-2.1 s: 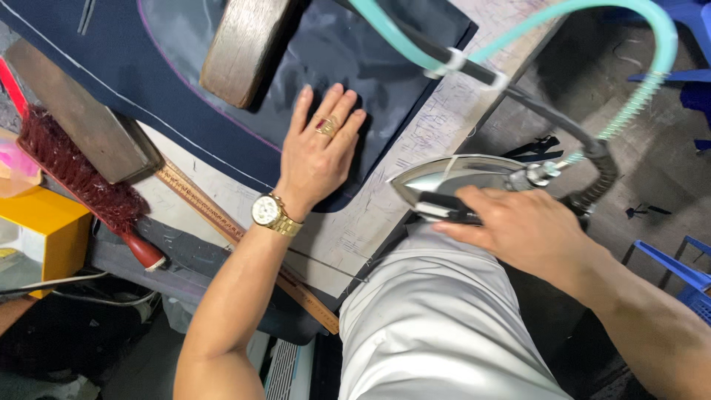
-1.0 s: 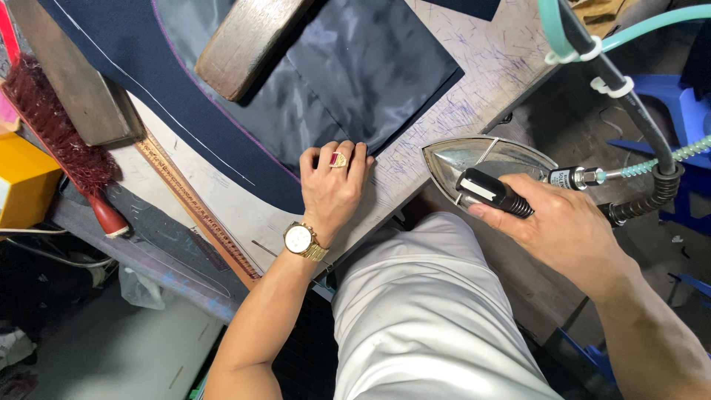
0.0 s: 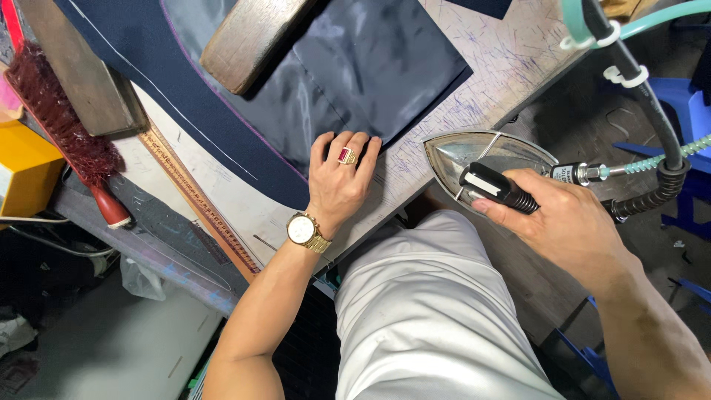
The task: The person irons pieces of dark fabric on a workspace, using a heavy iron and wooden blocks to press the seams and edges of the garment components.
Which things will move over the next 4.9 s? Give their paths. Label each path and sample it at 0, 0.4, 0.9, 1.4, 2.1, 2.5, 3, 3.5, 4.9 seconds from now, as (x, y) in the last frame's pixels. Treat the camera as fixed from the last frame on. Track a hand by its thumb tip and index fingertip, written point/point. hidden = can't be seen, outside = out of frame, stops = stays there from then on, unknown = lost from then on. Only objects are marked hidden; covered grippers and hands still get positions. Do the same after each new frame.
steam iron: (502, 173) (510, 174) (546, 177) (553, 176) (522, 177) (520, 181) (517, 179) (505, 179) (442, 167)
wooden pressing block: (259, 30) (259, 30) outside (435, 51) (429, 46) stops
left hand: (368, 149)/(377, 140) (349, 109)/(354, 98) (308, 42)/outside (411, 76)/(451, 26) (359, 146)/(368, 149) (371, 146)/(367, 148) (375, 149)/(365, 151) (354, 146)/(362, 137) (351, 168)/(357, 130)
right hand: (482, 210)/(504, 187) (488, 215)/(513, 185) (512, 225)/(535, 188) (524, 225)/(545, 185) (505, 226)/(527, 184) (504, 229)/(527, 187) (500, 226)/(522, 185) (488, 223)/(509, 184) (410, 203)/(444, 188)

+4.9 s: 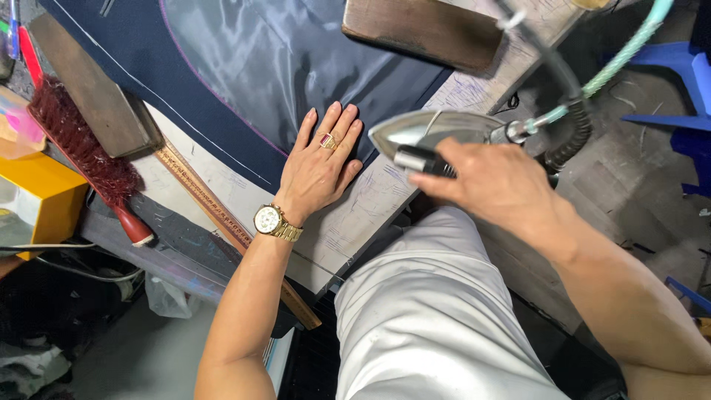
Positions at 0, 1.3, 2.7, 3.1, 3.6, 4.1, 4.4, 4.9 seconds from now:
steam iron: (450, 144) (443, 157) (468, 195) (491, 172) (429, 164) (444, 135) (467, 189) (413, 188)
left hand: (360, 160)/(362, 122) (339, 148)/(349, 136) (356, 176)/(350, 161) (345, 181)/(349, 177) (341, 190)/(348, 177) (332, 172)/(341, 163) (366, 126)/(370, 121) (375, 114)/(382, 117)
right hand: (422, 183)/(454, 166) (416, 192)/(454, 173) (437, 232)/(469, 212) (468, 208)/(495, 185) (403, 209)/(444, 181) (417, 177)/(461, 161) (445, 218)/(474, 194) (386, 235)/(426, 208)

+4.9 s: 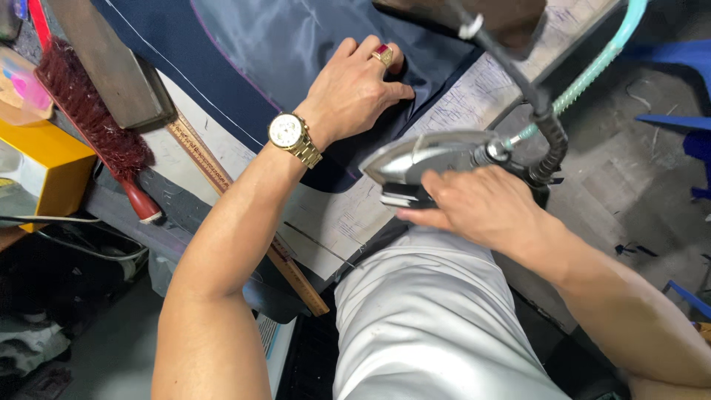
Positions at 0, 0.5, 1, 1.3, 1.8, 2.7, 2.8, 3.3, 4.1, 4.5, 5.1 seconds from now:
steam iron: (439, 170) (503, 185) (522, 173) (545, 163) (619, 95) (652, 83) (651, 86) (605, 132) (597, 121) (606, 107) (601, 100)
wooden pressing block: (114, 60) (114, 60) (114, 60) (114, 60) (114, 60) (96, 88) (122, 85) (265, 48) stops
left hand: (403, 90)/(409, 94) (366, 122)/(376, 101) (383, 137)/(390, 115) (421, 134)/(436, 108) (307, 19)/outside (145, 71)/(77, 78) (172, 69)/(112, 68) (397, 152)/(392, 132) (377, 154)/(378, 140) (376, 140)/(379, 136) (388, 131)/(385, 133)
right hand: (408, 218)/(452, 191) (480, 231)/(514, 216) (504, 221)/(531, 194) (548, 207)/(541, 180) (626, 156)/(631, 116) (682, 138)/(671, 101) (677, 143)/(662, 107) (670, 154)/(600, 164) (628, 158)/(601, 142) (655, 125)/(605, 143) (646, 126)/(603, 135)

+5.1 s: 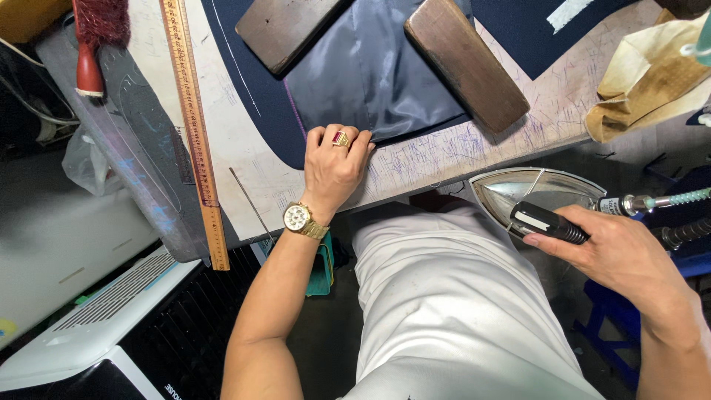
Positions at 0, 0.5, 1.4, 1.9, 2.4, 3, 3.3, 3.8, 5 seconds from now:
steam iron: (540, 207) (533, 211) (473, 214) (450, 213) (424, 184) (410, 210) (394, 175) (448, 228) (474, 200)
left hand: (369, 136)/(366, 135) (375, 142)/(371, 136) (378, 112)/(383, 108) (386, 127)/(407, 119) (384, 125)/(405, 120) (378, 97)/(398, 96) (382, 98)/(395, 102) (354, 144)/(362, 142) (385, 127)/(391, 120)
right hand: (559, 243)/(527, 234) (520, 256)/(546, 228) (448, 252)/(480, 229) (423, 244)/(453, 229) (391, 214)/(428, 214) (370, 235)/(410, 233) (341, 209)/(390, 217) (412, 249)/(438, 255) (450, 229)/(479, 222)

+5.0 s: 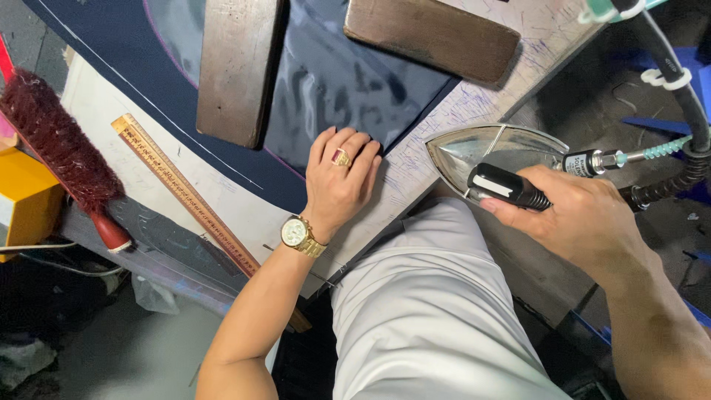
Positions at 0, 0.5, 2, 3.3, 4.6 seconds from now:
steam iron: (503, 167) (505, 156) (494, 161) (438, 153) (432, 213)
left hand: (375, 149)/(377, 140) (366, 127)/(388, 105) (349, 177)/(356, 162) (335, 194)/(340, 177) (375, 94)/(405, 107)
right hand: (493, 209)/(520, 184) (490, 198)/(521, 173) (465, 205)/(512, 193) (412, 224)/(460, 183) (394, 259)/(447, 237)

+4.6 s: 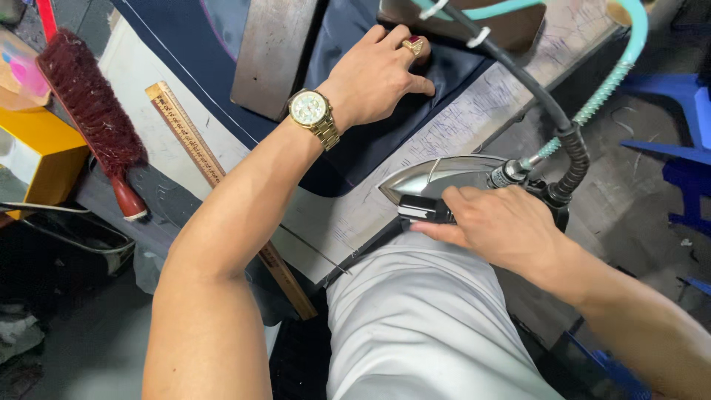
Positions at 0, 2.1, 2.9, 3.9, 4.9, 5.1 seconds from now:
left hand: (406, 77)/(433, 92) (321, 125)/(297, 109) (364, 166)/(333, 146) (393, 160)/(381, 140) (374, 172)/(362, 154) (343, 118)/(331, 96)

